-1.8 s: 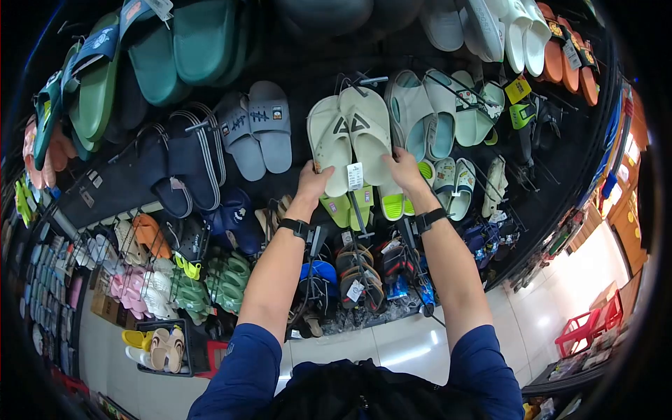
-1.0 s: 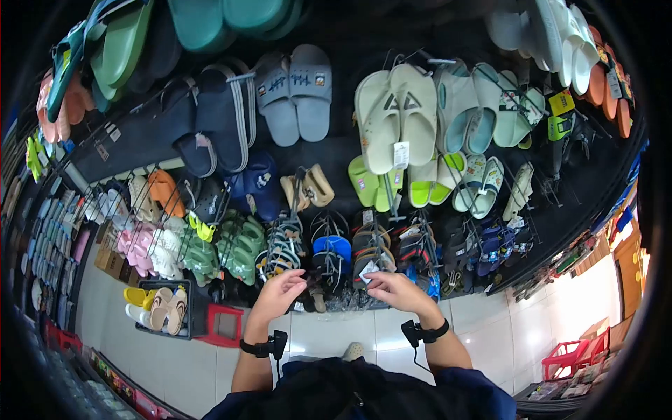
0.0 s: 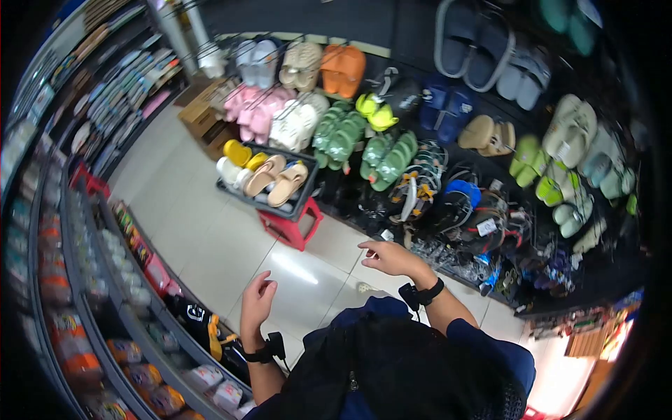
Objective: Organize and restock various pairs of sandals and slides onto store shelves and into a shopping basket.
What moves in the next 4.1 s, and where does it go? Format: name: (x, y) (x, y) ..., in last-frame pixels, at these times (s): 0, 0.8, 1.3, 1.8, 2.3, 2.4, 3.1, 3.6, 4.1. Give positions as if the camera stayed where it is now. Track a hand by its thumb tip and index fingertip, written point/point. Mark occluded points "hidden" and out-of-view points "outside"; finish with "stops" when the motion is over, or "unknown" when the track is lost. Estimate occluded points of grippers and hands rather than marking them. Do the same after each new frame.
left hand: (274, 282)/(269, 271) (219, 241)/(214, 237) (247, 183)/(246, 179) (264, 160)/(266, 156) (289, 173)/(294, 167) (303, 178)/(309, 172) (419, 192)/(423, 181) (477, 153)/(471, 142) (494, 133)/(486, 118)
right hand: (364, 261)/(361, 244) (288, 207)/(285, 198) (304, 184)/(306, 176) (307, 179)/(317, 176) (328, 200)/(340, 197) (345, 210)/(357, 207) (444, 249)/(452, 244) (496, 199)/(504, 193) (512, 144)/(520, 139)

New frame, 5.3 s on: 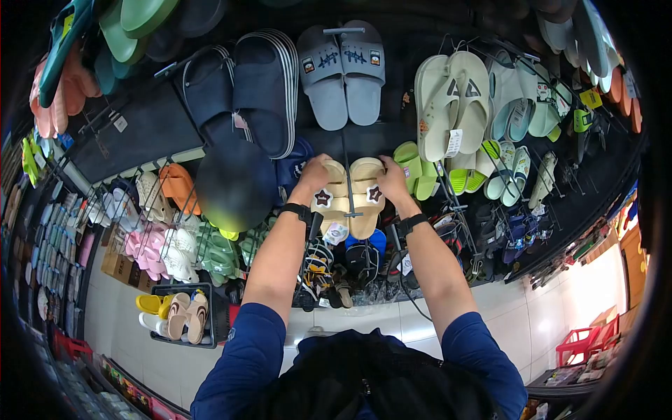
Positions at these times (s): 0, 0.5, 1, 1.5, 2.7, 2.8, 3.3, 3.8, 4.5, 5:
tan slides with stars: (349, 196) (352, 198) (350, 177) (350, 183) (341, 182) stops
left hand: (326, 171)/(333, 164) (321, 176)/(311, 171) (322, 168)/(310, 157) (322, 181)/(309, 167) (189, 402)/(189, 397) (185, 404)/(184, 399) (168, 401)/(169, 399) (166, 343)/(165, 338) (174, 329)/(172, 324) (171, 328)/(172, 323)
right hand: (380, 169)/(379, 155) (382, 173)/(387, 169) (379, 151)/(383, 150) (379, 177)/(386, 168) (214, 360)/(213, 351) (211, 361)/(211, 351) (196, 339)/(202, 339) (196, 328)/(205, 330) (194, 330)/(199, 331) (193, 327)/(195, 326)

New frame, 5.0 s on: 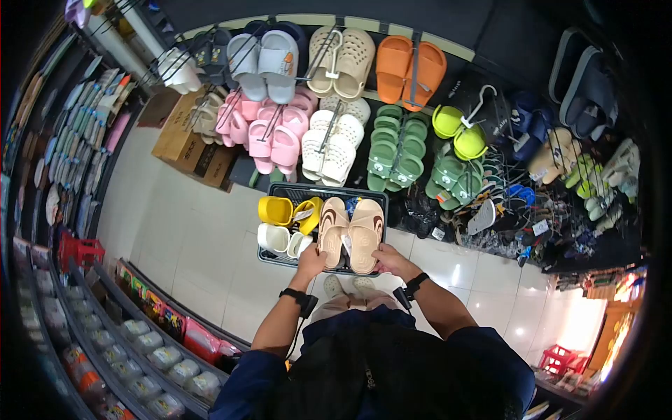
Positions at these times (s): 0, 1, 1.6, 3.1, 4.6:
beige slides with brown stripes: (350, 233) (510, 143) (561, 77) (527, 28) (527, 28)
left hand: (324, 250)/(319, 243) (459, 169)/(461, 150) (546, 85)/(541, 80) (450, 178)/(451, 157) (291, 263)/(285, 251)
right hand: (371, 252)/(367, 249) (531, 212)/(534, 185) (604, 141)/(599, 117) (480, 182)/(469, 158) (306, 219)/(309, 213)

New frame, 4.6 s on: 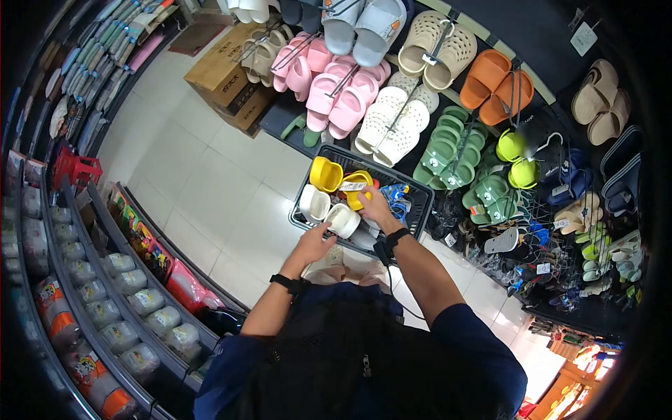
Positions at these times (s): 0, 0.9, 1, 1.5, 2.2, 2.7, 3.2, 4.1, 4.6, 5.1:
yellow bear slides: (342, 182) (389, 155) (399, 152) (445, 138) (608, 102) (597, 73) (567, 43) (557, 32) stops
left hand: (334, 236)/(329, 222) (350, 181)/(345, 161) (363, 184)/(364, 166) (389, 163)/(391, 141) (590, 100)/(583, 77) (584, 73)/(575, 59) (561, 50)/(548, 34) (543, 69)/(532, 50) (374, 171)/(374, 163) (359, 230)/(345, 210)
right hand: (357, 193)/(360, 187) (420, 206)/(423, 194) (427, 209)/(432, 191) (470, 211)/(483, 193) (613, 196)/(621, 183) (614, 158)/(622, 148) (589, 105)/(598, 99) (560, 124)/(559, 108) (465, 220)/(463, 197) (429, 244)/(431, 225)

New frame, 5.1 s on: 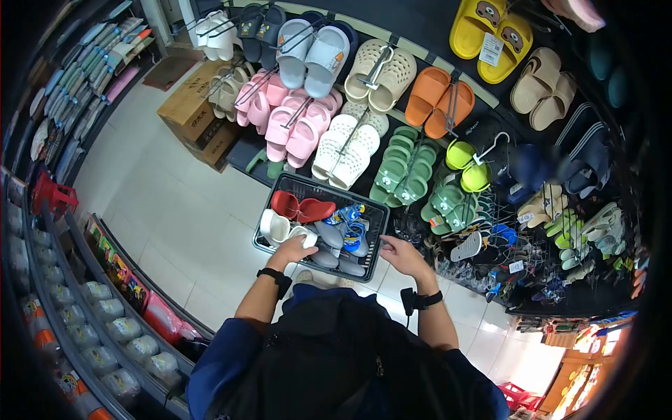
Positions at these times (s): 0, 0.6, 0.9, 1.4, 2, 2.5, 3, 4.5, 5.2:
white bear slides: (287, 231) (292, 236) (286, 237) (312, 181) (415, 149) (520, 69) (516, 60) (502, 40) (493, 53)
left hand: (316, 247)/(304, 230) (265, 221)/(260, 209) (258, 228)/(250, 215) (265, 202)/(254, 185) (378, 188)/(384, 174) (489, 99)/(491, 86) (496, 81)/(494, 73) (470, 53)/(465, 50) (421, 132)/(415, 118)
right hand: (381, 251)/(382, 235) (318, 260)/(322, 237) (304, 243)/(306, 235) (350, 212)/(363, 199) (428, 207)/(439, 186) (533, 147)/(537, 131) (532, 120)/(532, 108) (515, 85)/(528, 82) (483, 161)/(483, 142)

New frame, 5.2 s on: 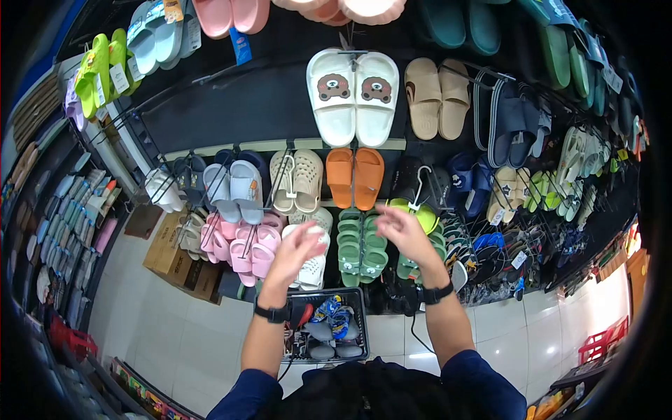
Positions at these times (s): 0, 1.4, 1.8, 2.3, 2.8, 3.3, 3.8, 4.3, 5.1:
dark cartoon-charm sandals: (274, 345) (274, 345) (274, 345) (270, 342) (271, 339) (254, 327) (233, 308) (215, 282) (246, 311)
left hand: (313, 234)/(311, 220) (234, 365)/(227, 360) (230, 391)/(223, 387) (254, 348)/(248, 343) (262, 343)/(255, 344) (231, 345)/(235, 340) (228, 330)/(236, 318) (216, 306)/(222, 300) (222, 328)/(227, 318)
right hand: (380, 225)/(376, 207) (306, 355)/(300, 342) (296, 349)/(296, 347) (295, 349)/(295, 347) (292, 352)/(292, 349) (287, 346)/(286, 343) (247, 339)/(246, 329) (220, 334)/(216, 328) (293, 333)/(300, 329)

